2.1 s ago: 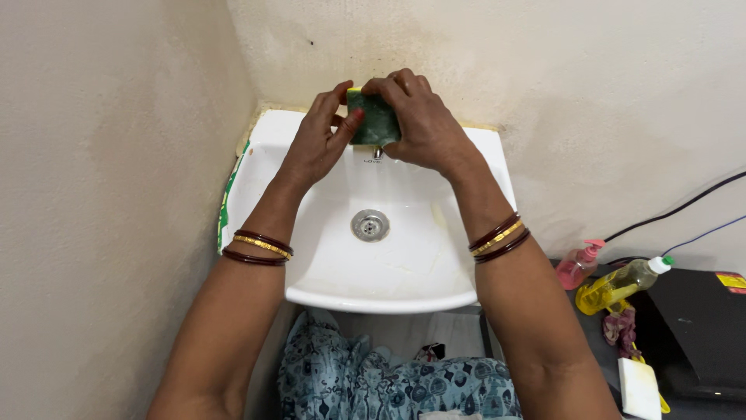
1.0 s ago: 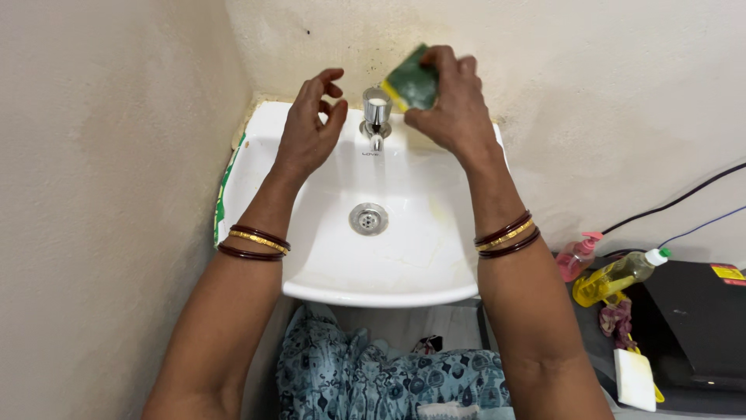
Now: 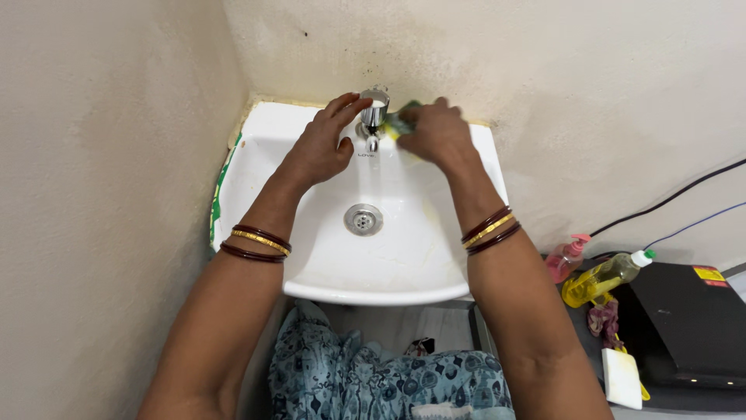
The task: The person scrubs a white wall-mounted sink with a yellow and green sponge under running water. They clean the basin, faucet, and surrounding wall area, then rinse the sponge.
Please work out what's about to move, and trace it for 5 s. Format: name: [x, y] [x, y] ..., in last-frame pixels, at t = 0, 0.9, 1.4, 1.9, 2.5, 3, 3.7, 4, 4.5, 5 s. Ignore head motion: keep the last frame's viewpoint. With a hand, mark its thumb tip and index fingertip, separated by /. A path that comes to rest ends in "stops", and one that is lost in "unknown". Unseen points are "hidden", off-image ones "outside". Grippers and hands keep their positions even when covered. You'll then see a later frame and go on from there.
yellow and green sponge: [402, 121] [411, 86] [385, 87] [380, 99] [410, 97] [399, 103] [398, 106] [394, 83] [344, 96] [350, 108]
left hand: [342, 144]/[370, 101] [345, 141]/[355, 96] [342, 137]/[353, 100] [345, 140]/[352, 98] [345, 139]/[353, 97] [349, 144]/[354, 86] [347, 146]/[353, 91] [350, 138]/[348, 85] [324, 118]/[321, 76] [336, 130]/[346, 85]
right hand: [403, 146]/[400, 119] [409, 114]/[413, 80] [384, 111]/[385, 84] [401, 115]/[385, 111] [414, 99]/[421, 87] [415, 80]/[403, 105] [403, 88]/[404, 98] [415, 70]/[402, 77] [345, 128]/[343, 96] [403, 79]/[391, 47]

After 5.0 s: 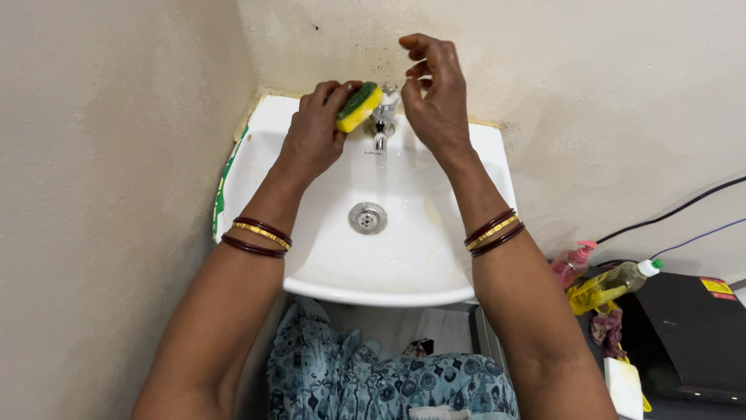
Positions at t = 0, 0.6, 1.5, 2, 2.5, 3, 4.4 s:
yellow and green sponge: [358, 106] [343, 97] [338, 115] [304, 103] [321, 110] [346, 125] [341, 126]
left hand: [343, 128]/[354, 83] [349, 115]/[323, 94] [331, 141]/[352, 113] [308, 135]/[315, 98] [319, 141]/[328, 104] [338, 156]/[350, 121] [357, 143]/[349, 117]
right hand: [414, 79]/[402, 45] [417, 81]/[405, 62] [414, 85]/[405, 69] [416, 89]/[406, 72] [415, 90]/[407, 73] [416, 91]/[408, 74] [414, 102]/[409, 86]

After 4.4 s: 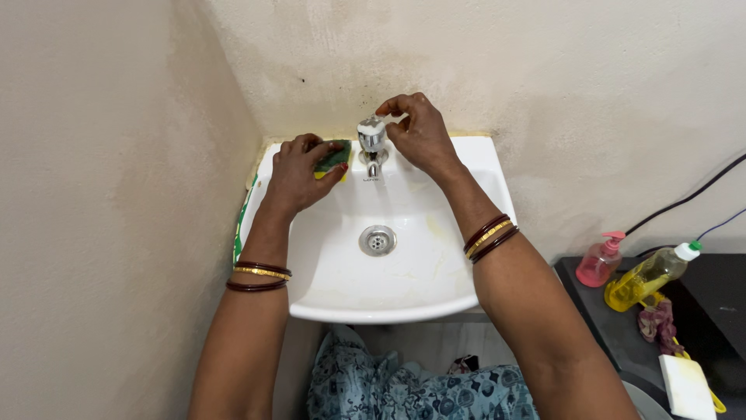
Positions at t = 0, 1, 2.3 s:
yellow and green sponge: [329, 159] [335, 163] [287, 150]
left hand: [345, 171]/[336, 149] [348, 188]/[342, 151] [311, 158]/[294, 139]

